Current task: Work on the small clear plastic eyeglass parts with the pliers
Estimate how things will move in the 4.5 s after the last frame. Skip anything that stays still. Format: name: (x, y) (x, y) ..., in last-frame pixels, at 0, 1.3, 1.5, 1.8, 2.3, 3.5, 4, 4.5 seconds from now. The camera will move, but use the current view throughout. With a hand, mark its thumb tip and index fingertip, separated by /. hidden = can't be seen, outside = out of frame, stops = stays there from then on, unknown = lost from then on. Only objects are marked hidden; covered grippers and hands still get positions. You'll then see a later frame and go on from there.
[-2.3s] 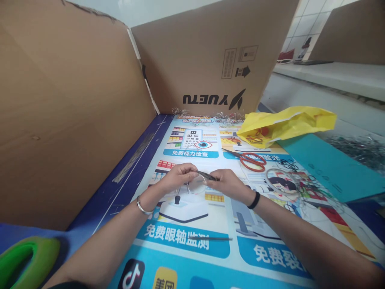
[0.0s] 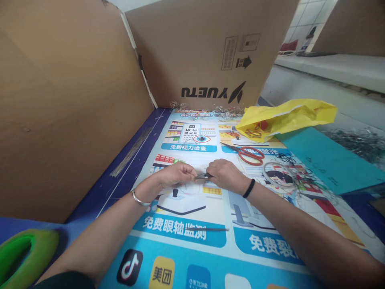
small black pliers: (207, 176) (206, 170) (205, 170) (205, 170) (205, 169) (206, 168) stops
clear eyeglass part with thin rim: (194, 182) (194, 178) (194, 178) (194, 178) (195, 177) (199, 174) stops
left hand: (196, 180)/(194, 182) (196, 173)/(195, 175) (194, 173)/(194, 175) (192, 173)/(192, 175) (195, 171)/(194, 174) (193, 168)/(195, 173) stops
right hand: (209, 176)/(211, 177) (212, 171)/(214, 172) (212, 171)/(214, 171) (214, 169)/(214, 171) (213, 170)/(213, 171) (207, 171)/(213, 171) stops

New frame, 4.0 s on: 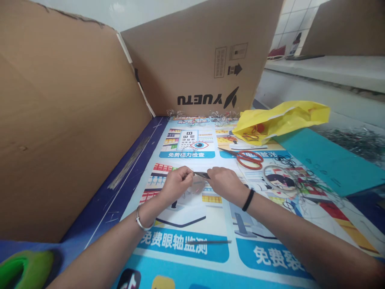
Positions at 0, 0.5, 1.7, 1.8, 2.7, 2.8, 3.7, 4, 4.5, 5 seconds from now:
small black pliers: (205, 175) (205, 174) (203, 174) (203, 174) (204, 175) (204, 175) (203, 175) (203, 175) (205, 173) (213, 162)
clear eyeglass part with thin rim: (197, 182) (197, 182) (197, 179) (197, 179) (198, 182) (198, 182) (197, 180) (197, 178) (195, 177) (188, 174)
left hand: (190, 176)/(192, 180) (191, 175)/(193, 178) (190, 174)/(192, 178) (190, 174)/(192, 178) (191, 174)/(193, 177) (191, 175)/(192, 178) (191, 174)/(192, 178) (191, 173)/(192, 177) (190, 171)/(190, 175) (183, 164)/(189, 168)
right hand: (206, 178)/(211, 178) (205, 177)/(211, 177) (204, 178)/(210, 179) (203, 178)/(209, 179) (204, 178)/(210, 178) (203, 178)/(209, 178) (204, 178)/(209, 179) (203, 178)/(209, 180) (204, 177)/(209, 178) (206, 165)/(206, 170)

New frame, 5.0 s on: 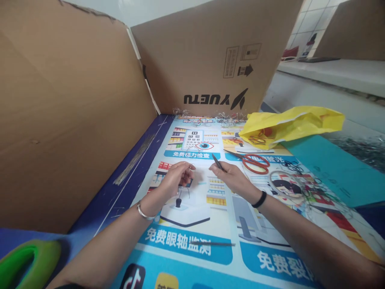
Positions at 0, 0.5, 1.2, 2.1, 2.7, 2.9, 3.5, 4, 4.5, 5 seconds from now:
small black pliers: (220, 165) (209, 179) (203, 189) (205, 189) (190, 188) (188, 187) (206, 188) (217, 173) (213, 176) (214, 173)
clear eyeglass part with thin rim: (194, 174) (190, 169) (190, 172) (192, 174) (190, 170) (190, 169) (193, 172) (200, 175) (201, 179) (201, 179)
left hand: (190, 164)/(195, 169) (188, 163)/(187, 168) (190, 165)/(189, 168) (188, 167)/(190, 169) (185, 161)/(187, 166) (185, 161)/(188, 165) (186, 160)/(190, 163) (197, 169)/(199, 173) (200, 175)/(198, 180) (198, 173)/(199, 177)
right hand: (213, 167)/(212, 172) (205, 186)/(214, 183) (203, 192)/(213, 189) (204, 194)/(214, 193) (188, 192)/(198, 186) (187, 192)/(195, 186) (205, 192)/(217, 193) (217, 177)/(228, 179) (212, 180)/(223, 182) (211, 177)/(223, 183)

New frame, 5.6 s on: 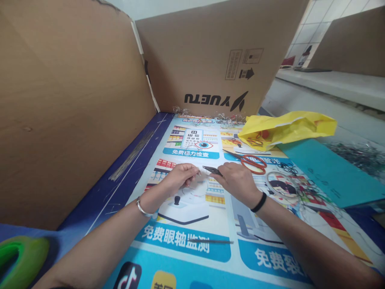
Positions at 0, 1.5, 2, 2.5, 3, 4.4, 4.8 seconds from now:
clear eyeglass part with thin rim: (202, 174) (204, 176) (204, 176) (202, 174) (201, 177) (200, 181) (199, 182)

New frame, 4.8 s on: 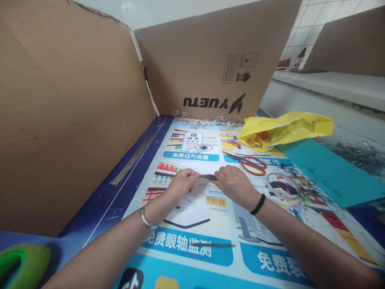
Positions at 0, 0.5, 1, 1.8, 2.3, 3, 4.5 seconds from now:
small black pliers: (210, 177) (211, 177) (212, 176) (211, 177) (210, 177) (211, 179) (211, 187)
left hand: (199, 177)/(197, 180) (200, 176)/(198, 180) (200, 178)/(199, 179) (198, 178)/(198, 179) (198, 178)/(198, 179) (200, 180)/(198, 181) (200, 190)/(197, 191)
right hand: (211, 181)/(219, 180) (211, 181)/(217, 182) (211, 180)/(216, 181) (211, 181)/(218, 180) (211, 181)/(217, 181) (211, 183)/(217, 181) (208, 193)/(214, 190)

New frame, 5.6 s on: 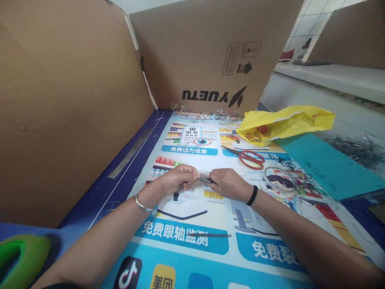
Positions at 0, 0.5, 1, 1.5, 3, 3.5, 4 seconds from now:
small black pliers: (208, 180) (208, 178) (220, 162) (213, 174) (215, 166) stops
left hand: (199, 178)/(195, 181) (198, 176)/(194, 178) (194, 163)/(194, 166) (195, 165)/(196, 168) (199, 169)/(196, 173) (199, 168)/(195, 173) (202, 173)/(196, 177)
right hand: (209, 183)/(212, 182) (206, 181)/(213, 181) (212, 164)/(221, 170) (204, 179)/(214, 179) (208, 171)/(214, 174) (208, 175)/(216, 178) (208, 171)/(215, 176)

